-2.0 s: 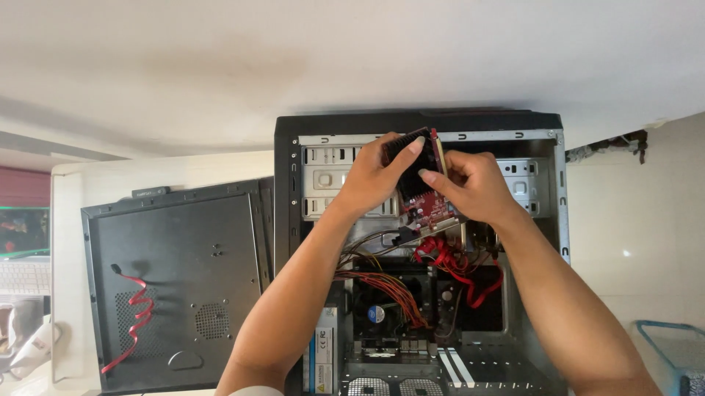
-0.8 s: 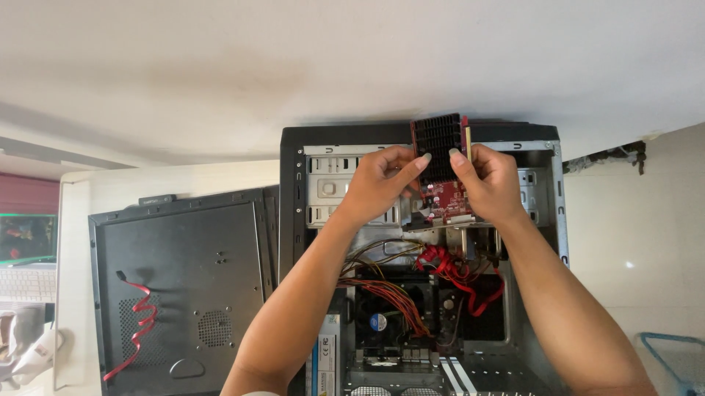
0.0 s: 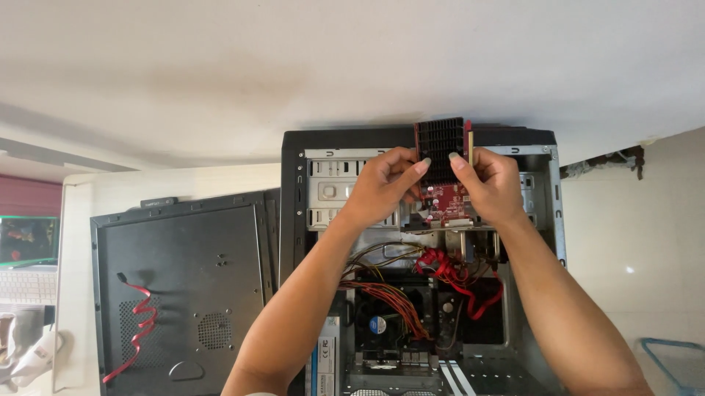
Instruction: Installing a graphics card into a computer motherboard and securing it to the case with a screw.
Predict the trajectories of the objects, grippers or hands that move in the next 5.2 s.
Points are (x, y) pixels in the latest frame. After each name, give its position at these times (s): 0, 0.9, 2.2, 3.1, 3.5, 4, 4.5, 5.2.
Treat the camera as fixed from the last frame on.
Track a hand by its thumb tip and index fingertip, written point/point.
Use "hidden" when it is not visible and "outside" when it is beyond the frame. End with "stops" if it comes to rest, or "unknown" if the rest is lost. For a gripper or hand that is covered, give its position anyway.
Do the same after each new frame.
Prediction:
red graphics card with black heatsink: (444, 176) (445, 178) (447, 193) (474, 282) (501, 315) (497, 323) (470, 312) (490, 333)
left hand: (424, 166)/(424, 164) (420, 164)/(423, 159) (438, 181)/(451, 177) (459, 308)/(435, 256) (447, 342)/(454, 326) (457, 360)/(460, 339) (456, 388)/(451, 358) outside/(426, 356)
right hand: (453, 156)/(467, 185) (472, 151)/(485, 189) (497, 172)/(463, 207) (478, 265)/(482, 283) (515, 312)/(513, 307) (516, 320)/(515, 317) (466, 326)/(466, 313) (480, 323)/(492, 332)

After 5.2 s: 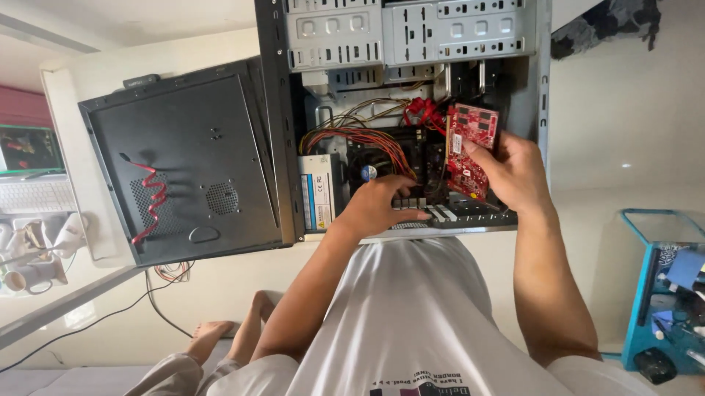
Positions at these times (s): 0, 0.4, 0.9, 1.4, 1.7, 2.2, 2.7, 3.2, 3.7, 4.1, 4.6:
red graphics card with black heatsink: (469, 152) (452, 155) (437, 161) (444, 167) (437, 168) (432, 168) (434, 160) (427, 159) stops
left hand: (426, 221)/(412, 189) (426, 224)/(413, 213) (414, 200)/(415, 197) (410, 195)/(408, 197) (410, 193)/(407, 196) (411, 191)/(405, 200) (451, 236)/(442, 202) (436, 239)/(440, 211) stops
right hand: (460, 142)/(471, 153) (449, 154)/(468, 162) (428, 157)/(451, 154) (441, 158)/(458, 170) (429, 159)/(453, 165) (425, 160)/(445, 161) (430, 158)/(451, 135) (430, 161)/(438, 121) (425, 158)/(435, 131) (430, 155)/(435, 132) (431, 154)/(430, 131)

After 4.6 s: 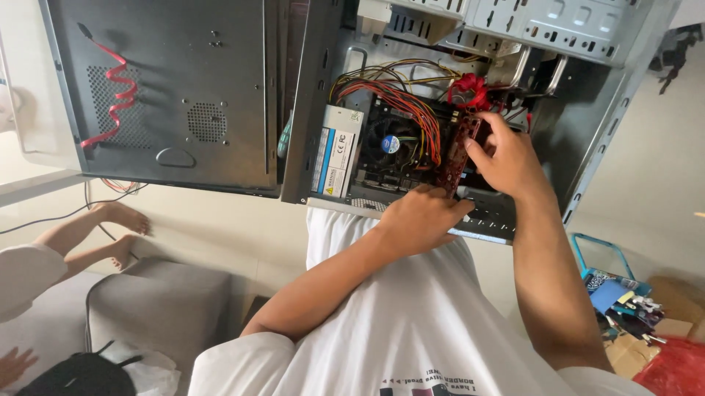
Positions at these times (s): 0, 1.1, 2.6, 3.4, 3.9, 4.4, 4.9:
left hand: (449, 236)/(463, 208) (449, 233)/(459, 208) (456, 207)/(440, 198) (454, 222)/(442, 207) (458, 217)/(439, 209) (472, 202)/(458, 206) (444, 237)/(460, 214)
right hand: (468, 145)/(474, 119) (467, 142)/(478, 116) (462, 171)/(478, 115) (459, 171)/(480, 121) (460, 170)/(477, 118) (471, 148)/(481, 112) (480, 135)/(478, 117)

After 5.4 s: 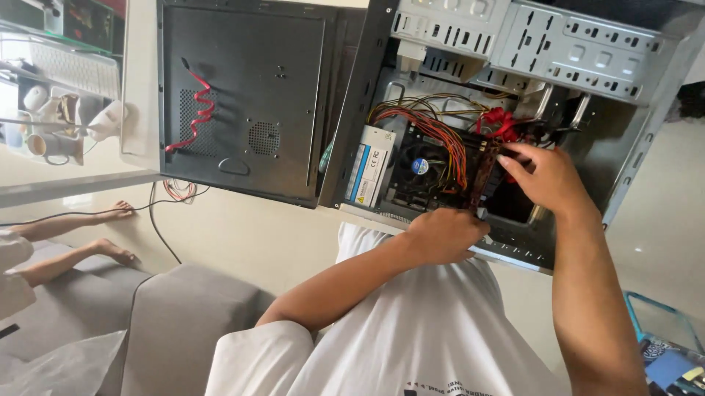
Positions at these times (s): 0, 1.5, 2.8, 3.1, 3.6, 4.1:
red graphics card with black heatsink: (484, 176) (493, 192) (485, 194) stops
black and green screwdriver: (325, 158) hidden hidden hidden (297, 114) (473, 194)
left hand: (468, 256)/(473, 235) (465, 257)/(480, 232) (336, 141)/(330, 116) (331, 146)/(336, 149) (296, 124)/(303, 127) (450, 217)/(452, 200)
right hand: (502, 160)/(505, 148) (548, 155)/(554, 143) (594, 207)/(600, 195) (594, 204)/(597, 191) (633, 206)/(635, 195) (485, 186)/(497, 170)

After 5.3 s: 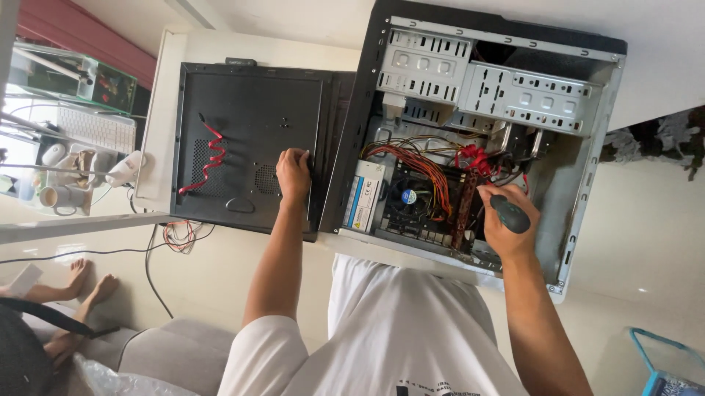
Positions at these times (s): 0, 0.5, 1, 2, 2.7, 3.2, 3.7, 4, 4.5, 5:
black and green screwdriver: (503, 208) (503, 205) (524, 214) (519, 224) (521, 212) (521, 212) (515, 215) (525, 214) (541, 233) (527, 228)
small silver screw: hidden (312, 147) (363, 180) (422, 212) (431, 193) (432, 191) (434, 186) (438, 195) (461, 213) hidden
left hand: (307, 152)/(302, 154) (304, 147)/(299, 145) (362, 178)/(365, 176) (419, 205)/(423, 201) (426, 184)/(431, 181) (427, 184)/(430, 181) (426, 184)/(427, 180) (431, 192)/(431, 188) (455, 216)/(456, 196) (473, 219)/(470, 218)
right hand: (483, 188)/(481, 191) (478, 186)/(473, 188) (483, 194)/(472, 195) (464, 211)/(449, 213) (472, 197)/(455, 198) (472, 195)/(457, 196) (469, 195)/(457, 190) (471, 199)/(465, 196) (485, 215)/(482, 212) (483, 225)/(497, 202)

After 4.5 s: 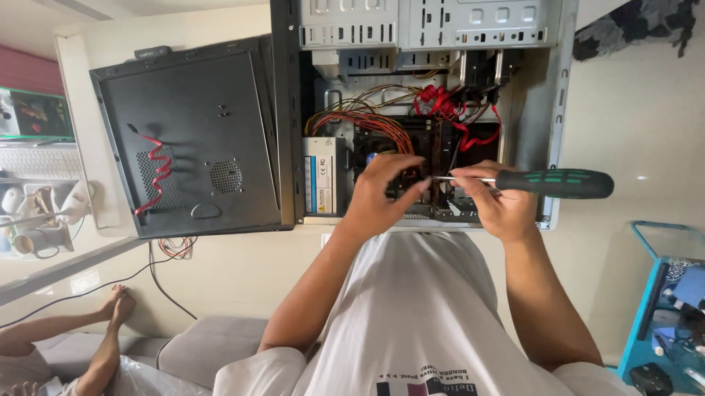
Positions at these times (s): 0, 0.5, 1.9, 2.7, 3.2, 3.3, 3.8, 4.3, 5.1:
black and green screwdriver: (520, 181) (504, 178) (497, 215) (489, 215) (482, 219) (481, 221) (481, 238) (470, 233) (445, 213)
left hand: (426, 182)/(421, 159) (445, 180)/(442, 179) (432, 226)/(441, 194) (431, 228)/(436, 196) (432, 229)/(438, 195) (432, 229)/(437, 195) (432, 229)/(437, 199) stops
right hand: (457, 174)/(452, 171) (457, 185)/(467, 156) (466, 206)/(476, 207) (454, 207)/(465, 208) (451, 208)/(462, 211) (451, 210)/(462, 213) (452, 248)/(466, 218) (471, 250)/(488, 235) (444, 253)/(466, 227)

